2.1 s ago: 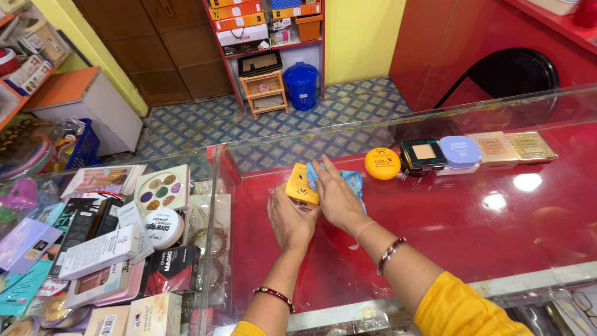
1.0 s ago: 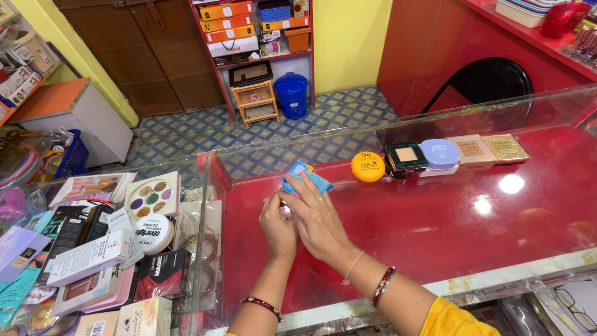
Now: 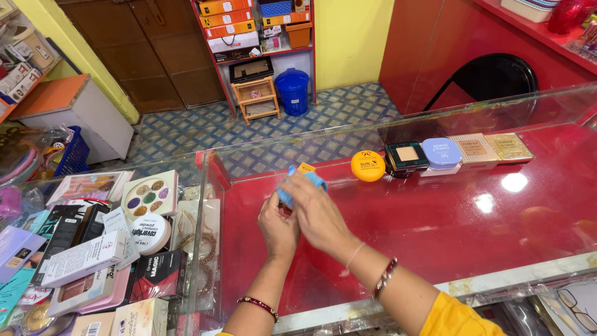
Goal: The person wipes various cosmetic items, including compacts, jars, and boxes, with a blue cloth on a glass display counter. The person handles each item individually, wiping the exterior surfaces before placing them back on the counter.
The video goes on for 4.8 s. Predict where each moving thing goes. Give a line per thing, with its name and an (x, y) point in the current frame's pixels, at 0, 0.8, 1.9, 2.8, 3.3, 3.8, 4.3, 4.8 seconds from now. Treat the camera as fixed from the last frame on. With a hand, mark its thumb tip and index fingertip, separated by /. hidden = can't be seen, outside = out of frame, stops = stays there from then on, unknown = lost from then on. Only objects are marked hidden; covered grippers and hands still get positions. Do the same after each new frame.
blue cloth: (298, 187) (324, 194) (333, 179) (300, 180) (312, 175) (317, 180) (316, 181) (325, 184)
yellow sunscreen powder box: (300, 179) (312, 179) (299, 197) (289, 202) (284, 205) (299, 200) (294, 204) (287, 197)
left hand: (298, 202)/(285, 189) (304, 203)/(268, 174) (316, 215)/(280, 180) (301, 201)/(295, 197) (298, 202)/(293, 194) (308, 207)/(300, 187) (316, 213)/(272, 171) (317, 209)/(266, 170)
right hand: (300, 201)/(285, 185) (292, 209)/(283, 190) (301, 173)/(305, 160) (272, 201)/(276, 182) (287, 184)/(300, 161) (313, 178)/(317, 173) (306, 192)/(308, 174) (295, 195)/(299, 178)

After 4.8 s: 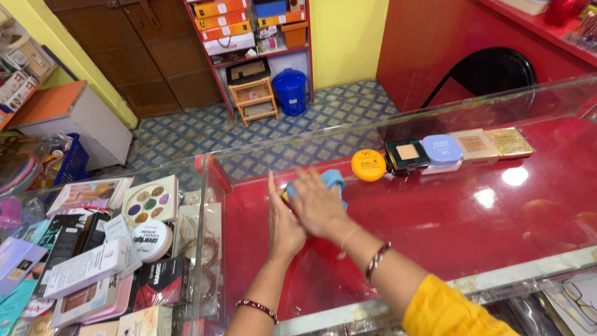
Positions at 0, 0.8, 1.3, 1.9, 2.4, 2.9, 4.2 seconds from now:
blue cloth: (325, 184) (328, 170) (313, 175) (337, 198) (355, 214) (385, 204) (286, 189)
yellow sunscreen powder box: (286, 197) (301, 194) (293, 199) (296, 189) (305, 180) (341, 176) (408, 204)
left hand: (317, 209)/(265, 170) (311, 209)/(292, 182) (305, 210)/(298, 192) (304, 203)/(286, 184) (296, 186)/(275, 172) (316, 179)/(307, 164) (283, 202)/(281, 188)
right hand: (294, 195)/(298, 178) (323, 168)/(328, 159) (299, 174)/(304, 172) (337, 174)/(345, 164) (343, 216)/(350, 203) (385, 215)/(385, 205) (274, 197)/(283, 160)

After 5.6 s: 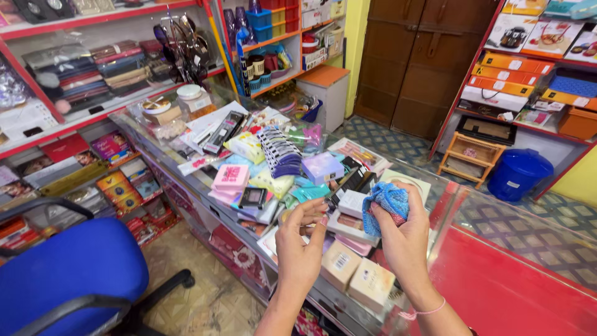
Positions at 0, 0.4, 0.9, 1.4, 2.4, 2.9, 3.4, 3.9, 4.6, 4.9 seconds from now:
blue cloth: (385, 205) (263, 156) (145, 125) (148, 118) (137, 115) (202, 157) (345, 241) outside (526, 300) (553, 296)
round white compact with gold lid: (157, 105) (157, 105) (157, 105) (148, 106) (134, 94) (200, 127) (330, 197) (475, 309) (494, 308) (555, 292)
left hand: (323, 221)/(322, 200) (228, 173)/(226, 153) (127, 127)/(105, 106) (148, 118)/(143, 93) (139, 105)/(128, 82) (208, 143)/(189, 101) (335, 219)/(322, 166) (464, 272)/(505, 287) (504, 280)/(537, 291) (518, 269)/(559, 272)
right hand: (374, 205)/(385, 188) (247, 151)/(264, 143) (141, 128)/(149, 105) (145, 122)/(156, 96) (132, 119)/(146, 93) (193, 160)/(205, 129) (336, 238)/(357, 200) outside/(514, 320) (536, 310)/(543, 289) (555, 328)/(560, 298)

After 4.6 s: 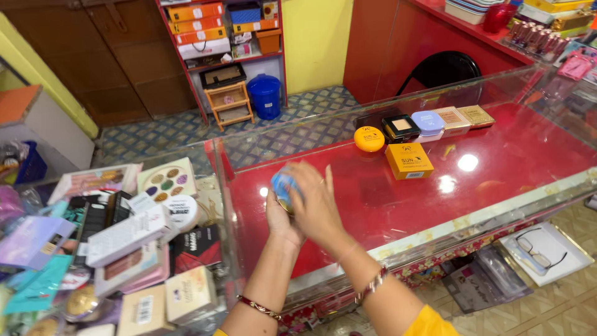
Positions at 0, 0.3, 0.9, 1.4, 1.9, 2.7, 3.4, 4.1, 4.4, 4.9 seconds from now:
blue cloth: (285, 186) (292, 170) (315, 145) (313, 145) (304, 154) (321, 153) (324, 152) (308, 171) (310, 169) (313, 171)
round white compact with gold lid: (285, 202) (305, 161) (303, 170) (293, 167) (292, 175) (298, 174) (306, 166) (289, 159) (292, 161) (292, 164)
left hand: (276, 179)/(295, 170) (276, 165)/(295, 149) (280, 156)/(304, 148) (272, 154)/(292, 146) (269, 159)/(296, 151) (274, 158)/(297, 156) (299, 153)/(297, 158) (271, 145)/(293, 143) (275, 144)/(300, 137) (275, 144)/(303, 140)
right hand: (292, 187)/(287, 170) (305, 189)/(296, 168) (316, 153)/(312, 133) (315, 154)/(310, 132) (304, 155)/(296, 144) (317, 149)/(314, 150) (315, 147)/(313, 147) (304, 179)/(300, 154) (309, 164)/(304, 142) (311, 171)/(302, 145)

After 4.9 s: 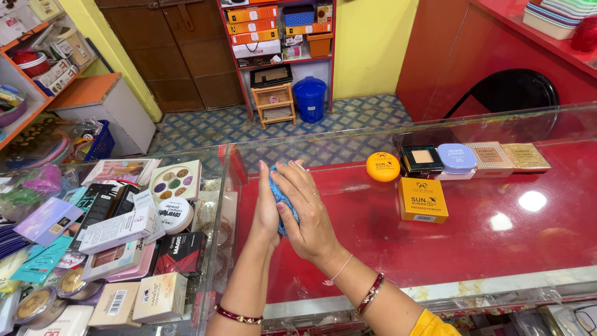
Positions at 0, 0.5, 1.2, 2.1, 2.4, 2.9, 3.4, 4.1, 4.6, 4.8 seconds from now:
blue cloth: (283, 203) (294, 198) (307, 194) (297, 179) (288, 173) (296, 181) (321, 224) (354, 216) stops
round white compact with gold lid: (276, 187) (283, 188) (294, 189) (288, 168) (278, 167) (294, 168) (321, 177) (351, 175) stops
left hand: (258, 165)/(296, 162) (280, 166)/(304, 162) (279, 164)/(313, 174) (274, 152)/(296, 159) (268, 152)/(287, 160) (290, 160)/(285, 143) (334, 184)/(312, 154) (361, 189)/(344, 149) (363, 188)/(347, 147) (358, 183)/(337, 146)
right hand: (280, 203)/(276, 173) (295, 197)/(295, 167) (288, 208)/(305, 161) (279, 194)/(293, 137) (270, 196)/(283, 139) (278, 195)/(291, 152) (300, 198)/(300, 187) (346, 229)/(357, 217) (349, 227)/(356, 211) (348, 227)/(353, 211)

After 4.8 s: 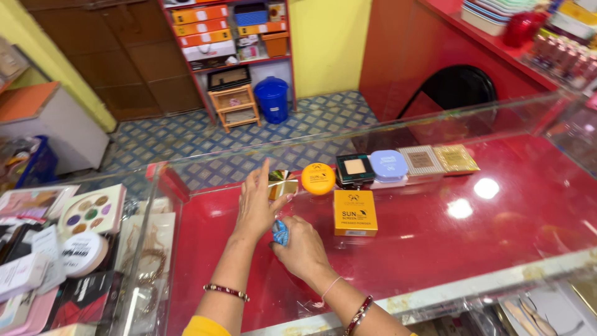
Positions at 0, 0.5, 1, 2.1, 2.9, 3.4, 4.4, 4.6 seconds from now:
blue cloth: (280, 232) (208, 231) outside outside outside outside outside outside
left hand: (289, 196)/(265, 160) (189, 221)/(189, 205) outside outside outside outside outside outside
right hand: (274, 246)/(281, 229) (193, 232)/(199, 221) outside outside outside outside outside outside

